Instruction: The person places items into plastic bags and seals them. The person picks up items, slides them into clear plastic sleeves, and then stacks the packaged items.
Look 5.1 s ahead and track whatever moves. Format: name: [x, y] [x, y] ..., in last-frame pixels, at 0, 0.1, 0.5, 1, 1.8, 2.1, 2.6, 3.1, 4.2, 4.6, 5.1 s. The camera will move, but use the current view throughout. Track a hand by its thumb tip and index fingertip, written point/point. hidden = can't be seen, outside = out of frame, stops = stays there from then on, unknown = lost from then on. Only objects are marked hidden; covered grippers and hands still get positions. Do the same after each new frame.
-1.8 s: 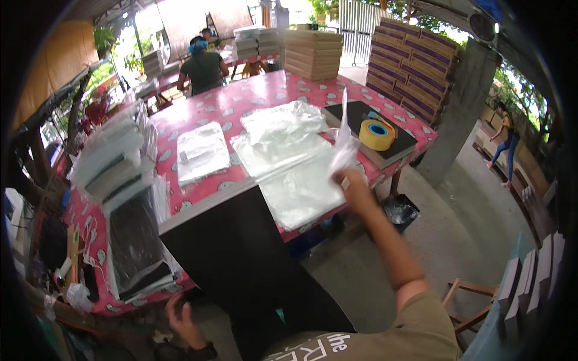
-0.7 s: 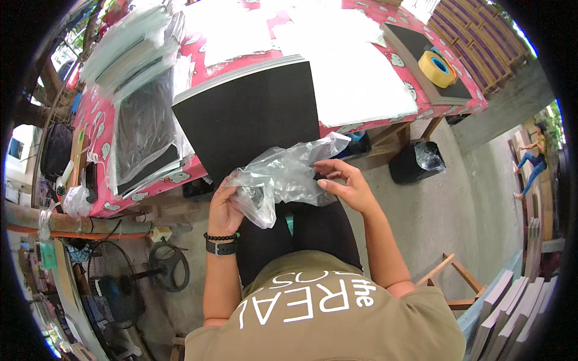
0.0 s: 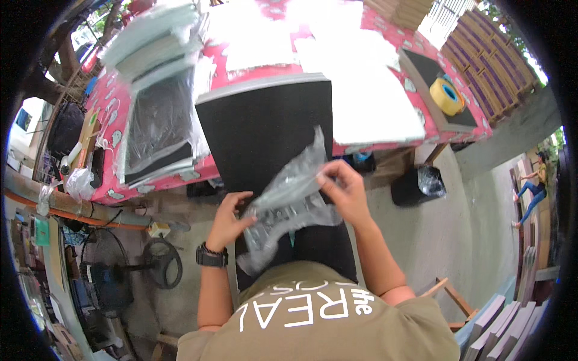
clear plastic sleeve: [289, 200] [299, 212] [351, 193] [352, 188] [270, 236] [332, 189] [314, 195] [280, 166] [284, 120] [271, 133] [279, 151]
black and white board: [266, 135] [266, 135] [266, 135] [266, 135] [266, 135] [266, 135] [266, 135] [266, 135] [266, 168] [269, 149] [280, 151]
left hand: [255, 219]/[249, 197] [273, 216]/[261, 177] [281, 189]/[282, 186] [268, 182]/[280, 195] [181, 188]/[194, 180] [230, 244]/[257, 225] [223, 206]/[247, 207] [187, 177]/[203, 155] [188, 139]/[191, 123] [203, 165]/[210, 157] [237, 221]/[240, 218]
right hand: [321, 179]/[323, 175] [306, 186]/[308, 179] [291, 188]/[297, 177] [292, 185]/[293, 187] [331, 265]/[329, 262] [387, 153]/[370, 142] [377, 171]/[356, 156] [382, 147]/[357, 143] [362, 102]/[359, 98] [351, 148]/[348, 142] [337, 212]/[338, 206]

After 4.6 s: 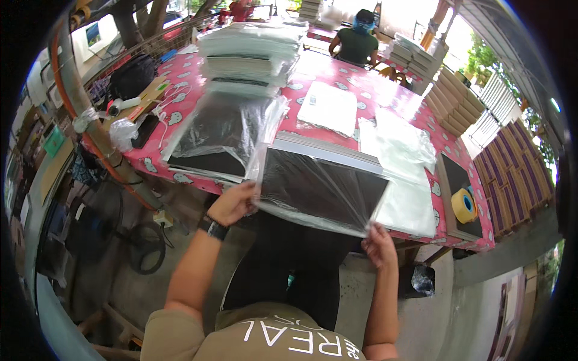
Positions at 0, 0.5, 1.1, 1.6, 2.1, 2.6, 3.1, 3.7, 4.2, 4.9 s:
clear plastic sleeve: [318, 191] [312, 208] [310, 210] [310, 211] [313, 215] [343, 152] [233, 89] [228, 129] stops
black and white board: [312, 203] [312, 208] [313, 210] [311, 210] [313, 215] [343, 152] [233, 89] [226, 128] stops
clear plastic sleeve: hidden hidden hidden hidden hidden hidden hidden hidden [401, 204] [393, 194]
left hand: [253, 189]/[261, 185] [248, 250]/[251, 248] [252, 249]/[249, 244] [255, 256]/[250, 250] [252, 262]/[250, 259] [239, 218]/[230, 188] [160, 117]/[170, 95] [197, 172]/[213, 160] [221, 220]/[219, 202] [226, 211]/[225, 198]
right hand: [373, 229]/[372, 223] [337, 278]/[339, 273] [384, 176]/[388, 170] [341, 250]/[350, 247] [340, 271]/[343, 271] [321, 234]/[318, 230] [300, 248]/[296, 241] [322, 268]/[322, 265] [372, 211]/[374, 209] [411, 201]/[409, 201]

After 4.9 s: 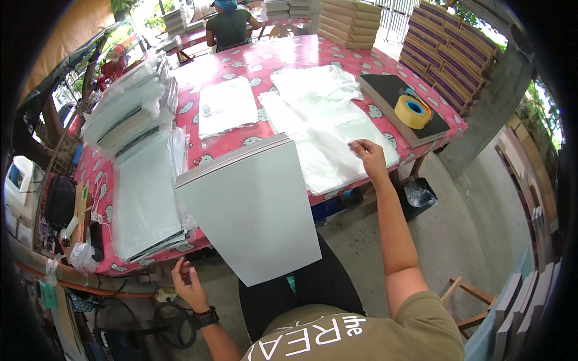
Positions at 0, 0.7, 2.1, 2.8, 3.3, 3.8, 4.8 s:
clear plastic sleeve: [330, 149] [321, 229] [255, 296] [271, 279] [257, 291] [243, 196] [262, 212]
left hand: [191, 269]/[182, 259] [271, 263]/[261, 241] [189, 265]/[204, 258] [180, 273]/[190, 261] [165, 268]/[173, 246] [179, 202]/[173, 188] [240, 279]/[235, 274]
right hand: [351, 145]/[350, 145] [280, 260]/[274, 254] [290, 294]/[293, 290] [353, 261]/[335, 268] [356, 270]/[336, 269] [306, 157]/[302, 145] [331, 250]/[331, 245]

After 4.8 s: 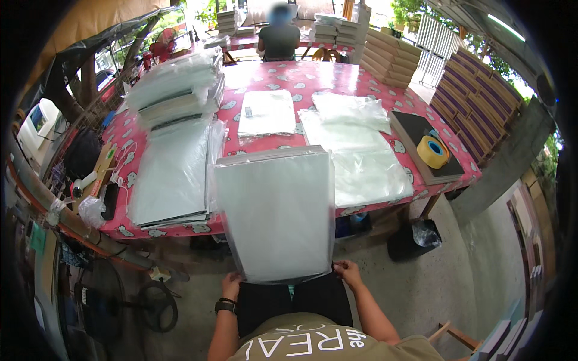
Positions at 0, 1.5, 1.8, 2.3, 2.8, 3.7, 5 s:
clear plastic sleeve: [278, 217] [301, 188] [272, 180] [116, 129] [170, 169] [173, 174] [173, 174]
black and white board: [278, 217] [301, 188] [271, 180] [115, 129] [169, 171] [170, 179] [170, 179]
clear plastic sleeve: hidden hidden hidden hidden hidden [355, 167] [302, 249]
left hand: [241, 275]/[237, 269] [237, 237]/[241, 233] [225, 255]/[248, 239] [128, 203]/[118, 192] [154, 220]/[158, 202] [193, 235]/[192, 228] [283, 232]/[285, 225]
right hand: [334, 265]/[334, 262] [338, 261]/[338, 256] [307, 260]/[305, 249] [293, 276]/[287, 267] [315, 266]/[311, 262] [357, 201]/[355, 201] [301, 221]/[301, 220]

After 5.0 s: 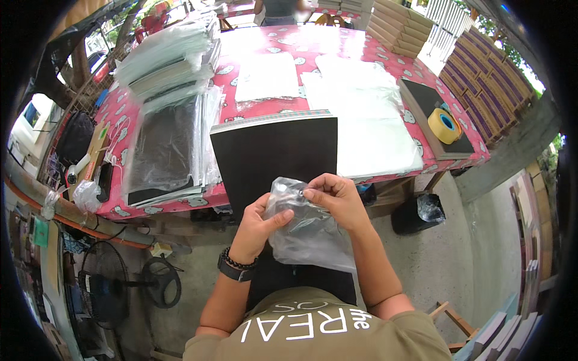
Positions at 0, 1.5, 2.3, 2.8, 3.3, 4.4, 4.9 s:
clear plastic sleeve: [307, 226] [267, 252] [272, 212] [286, 157] [278, 178] [286, 174] [288, 174]
black and white board: [275, 167] [275, 167] [275, 167] [284, 197] [281, 193] [285, 180] [288, 176]
left hand: [286, 206]/[288, 198] [201, 210]/[217, 213] [188, 207]/[193, 175] [204, 159]/[210, 143] [212, 212]/[219, 211] [264, 227]/[248, 209] [237, 225]/[236, 214]
right hand: [306, 194]/[306, 192] [335, 277]/[324, 273] [358, 195]/[351, 191] [351, 141]/[350, 137] [347, 192]/[343, 188] [338, 225]/[344, 228] [340, 226]/[345, 225]

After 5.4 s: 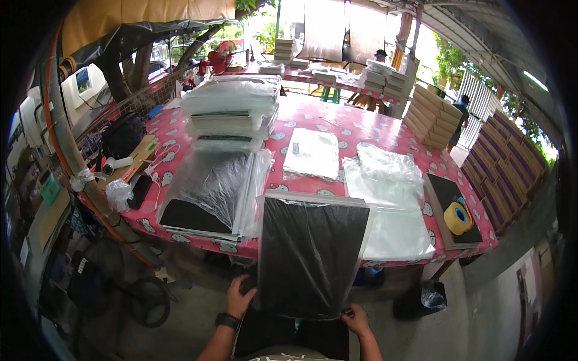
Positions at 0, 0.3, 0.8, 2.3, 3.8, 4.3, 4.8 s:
clear plastic sleeve: [309, 257] [306, 254] [307, 240] [213, 193] stops
black and white board: [309, 257] [306, 254] [308, 240] [211, 193] stops
clear plastic sleeve: hidden hidden hidden hidden [387, 228] [364, 260] [343, 282]
left hand: [255, 291]/[253, 285] [257, 285]/[253, 281] [281, 290]/[281, 285] outside [279, 306]/[282, 307] [318, 310]/[317, 284] [317, 284]/[311, 282]
right hand: [340, 316]/[344, 312] [338, 313]/[342, 311] [345, 309]/[349, 303] [302, 299]/[296, 293] [382, 237]/[382, 241] [338, 312]/[337, 311] [324, 287]/[327, 275]

